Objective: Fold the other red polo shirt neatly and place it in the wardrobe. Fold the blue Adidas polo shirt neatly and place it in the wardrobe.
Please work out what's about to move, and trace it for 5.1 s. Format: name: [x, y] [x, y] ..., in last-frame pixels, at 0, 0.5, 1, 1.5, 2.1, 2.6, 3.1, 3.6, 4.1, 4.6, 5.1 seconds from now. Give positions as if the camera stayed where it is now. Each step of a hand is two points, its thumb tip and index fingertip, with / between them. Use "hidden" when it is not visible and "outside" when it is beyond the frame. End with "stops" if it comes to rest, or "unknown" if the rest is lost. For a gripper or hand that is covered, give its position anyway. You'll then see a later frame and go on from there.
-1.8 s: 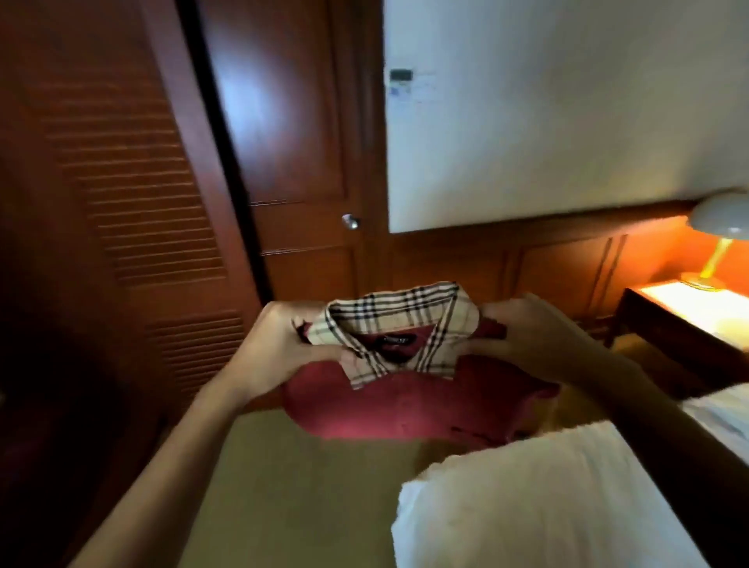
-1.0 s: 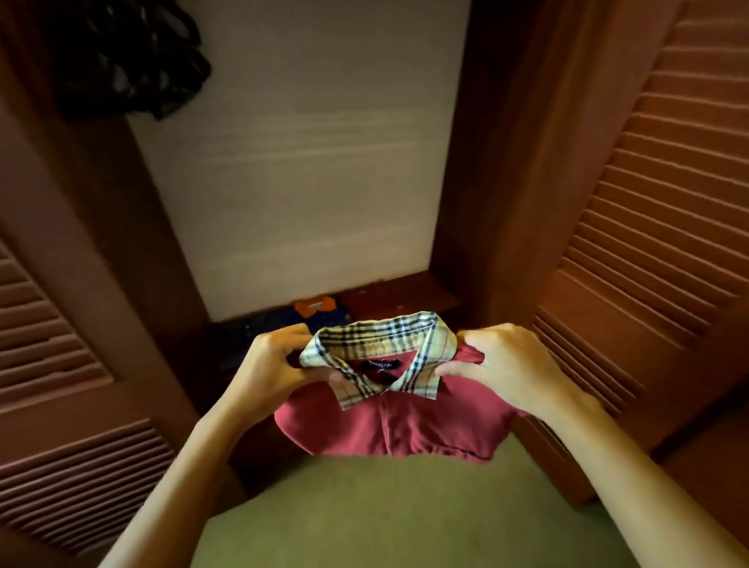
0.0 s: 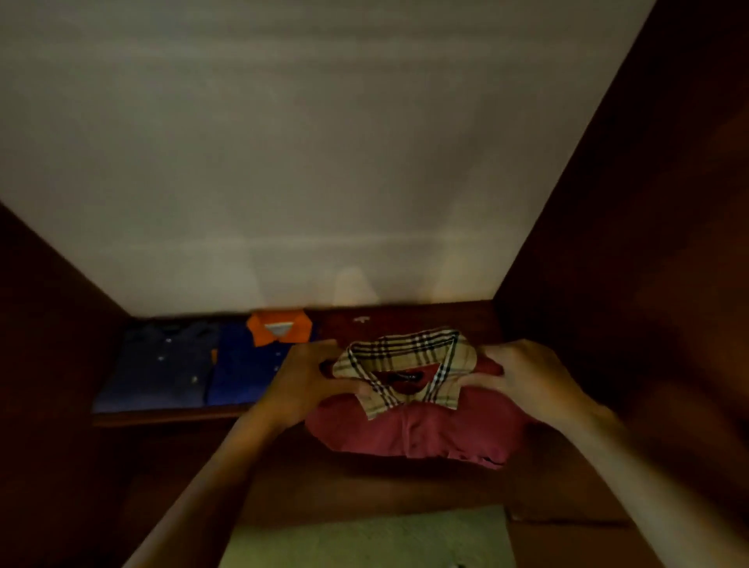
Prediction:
red polo shirt with plaid collar: [412, 410] [469, 356] [460, 364] [466, 365] [466, 365] [466, 365] hidden hidden hidden hidden hidden
left hand: [373, 384]/[360, 373] [439, 327]/[437, 321] [443, 366]/[437, 329] [449, 349]/[435, 328] [456, 299]/[454, 293] [652, 344]/[654, 316] unknown
right hand: [456, 378]/[465, 364] [491, 319]/[502, 317] [473, 360]/[474, 330] [476, 356]/[476, 323] [520, 300]/[519, 293] outside unknown

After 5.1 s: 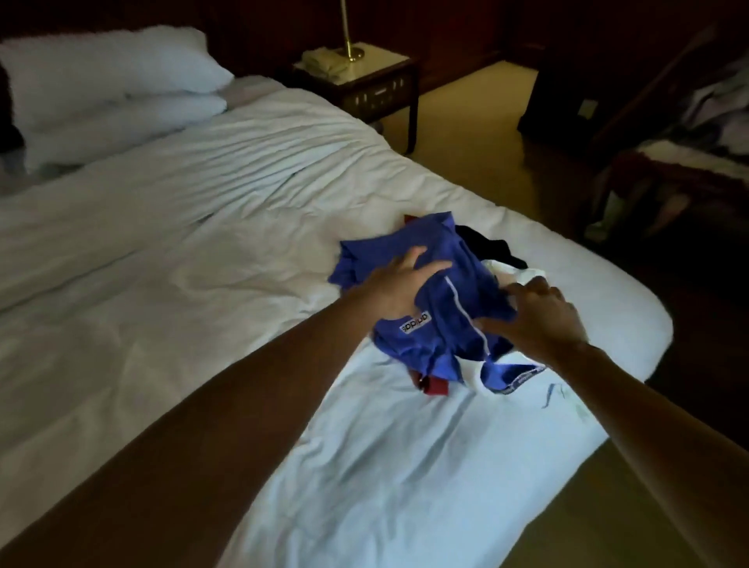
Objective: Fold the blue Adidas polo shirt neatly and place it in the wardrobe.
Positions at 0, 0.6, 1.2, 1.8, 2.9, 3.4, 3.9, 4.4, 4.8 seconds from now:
blue Adidas polo shirt: [435, 305] [310, 289] outside outside outside outside outside outside outside
left hand: [417, 313]/[444, 265] [208, 263]/[210, 239] unknown
right hand: [479, 324]/[510, 299] [306, 224]/[328, 223] unknown

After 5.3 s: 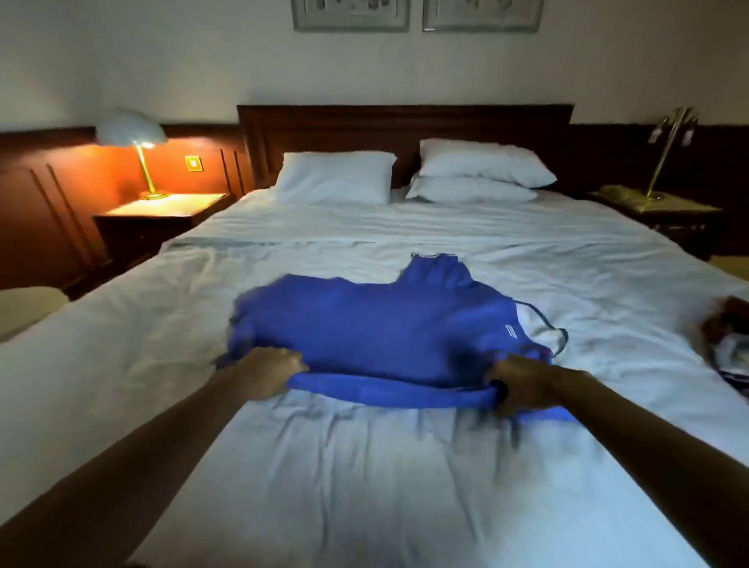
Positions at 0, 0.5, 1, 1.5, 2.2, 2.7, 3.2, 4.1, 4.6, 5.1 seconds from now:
blue Adidas polo shirt: [392, 334] [398, 376] [400, 379] [396, 368] [402, 380] [396, 384] [400, 395] [380, 382] [369, 379] [371, 388]
left hand: [287, 375]/[301, 374] [234, 458]/[236, 433] [228, 398]/[187, 384] [164, 425]/[175, 411] [220, 484]/[229, 445] [191, 468]/[144, 485] [212, 400]/[187, 394] [282, 309]/[276, 308] [257, 292]/[245, 284] [245, 323]/[238, 307]
right hand: [503, 417]/[505, 406] [480, 449]/[507, 466] [424, 445]/[424, 409] [405, 412]/[410, 385] [378, 417]/[378, 388] [373, 431]/[368, 404] [347, 507]/[361, 507] [369, 337]/[376, 316] stops

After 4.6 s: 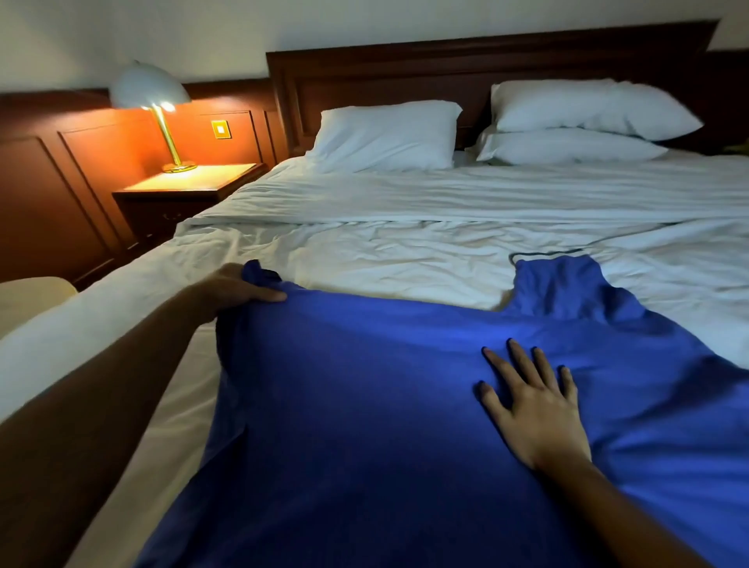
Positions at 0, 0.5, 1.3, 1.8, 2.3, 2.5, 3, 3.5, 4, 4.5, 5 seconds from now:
blue Adidas polo shirt: [451, 416] [450, 424] [494, 450] [525, 461] [463, 440] [463, 440] [463, 440] [463, 440] [463, 440] [463, 440] [471, 439]
left hand: [293, 302]/[275, 287] [275, 349]/[265, 320] [452, 380]/[420, 337] [516, 396]/[488, 352] [441, 368]/[420, 329] [427, 350]/[409, 313] [419, 329]/[401, 294] [344, 438]/[359, 390] outside/[331, 525] outside/[160, 553] outside
right hand: [484, 385]/[491, 348] [481, 384]/[490, 350] outside outside [622, 373]/[607, 343] [576, 357]/[580, 326] [514, 290]/[521, 275] [486, 430]/[478, 377] [504, 541]/[502, 465] outside/[570, 532] outside/[601, 559]

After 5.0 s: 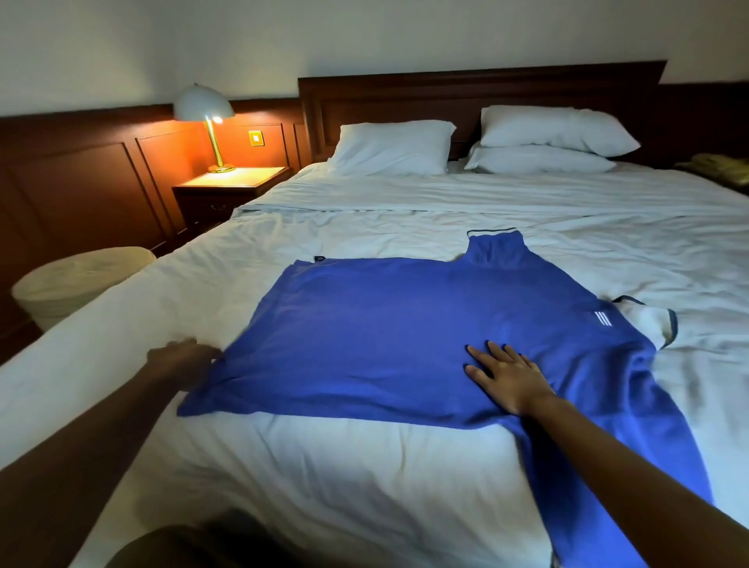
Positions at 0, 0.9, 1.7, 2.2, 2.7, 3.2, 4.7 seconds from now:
blue Adidas polo shirt: [433, 340] [459, 347] [446, 320] [430, 310] [432, 312] [433, 315] [438, 311]
left hand: [214, 370]/[215, 348] [348, 357]/[326, 335] [274, 324]/[286, 322] [286, 312]/[270, 301] [288, 314]/[280, 305] [362, 307]/[349, 293] [520, 298]/[524, 296]
right hand: [469, 367]/[471, 345] [579, 371]/[590, 348] [603, 356]/[599, 361] [514, 304]/[529, 274] [574, 337]/[586, 334] [588, 303]/[585, 283] [634, 320]/[639, 331]

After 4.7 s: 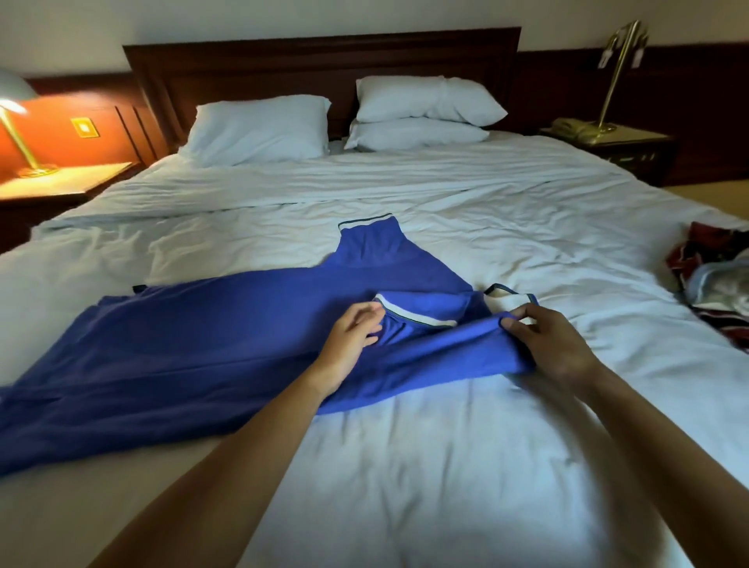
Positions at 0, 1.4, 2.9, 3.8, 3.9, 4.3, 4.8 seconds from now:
blue Adidas polo shirt: [281, 345] [288, 344] [297, 342] [290, 391] [280, 409] stops
left hand: [378, 311]/[383, 308] [386, 323]/[373, 317] [126, 453]/[169, 420] outside outside [182, 442]/[189, 397] [216, 353]/[209, 314]
right hand: [501, 319]/[508, 331] [470, 338]/[472, 323] [417, 403]/[386, 361] [479, 457]/[404, 459] [466, 483]/[423, 491] [358, 373]/[379, 355] [313, 317]/[313, 289]

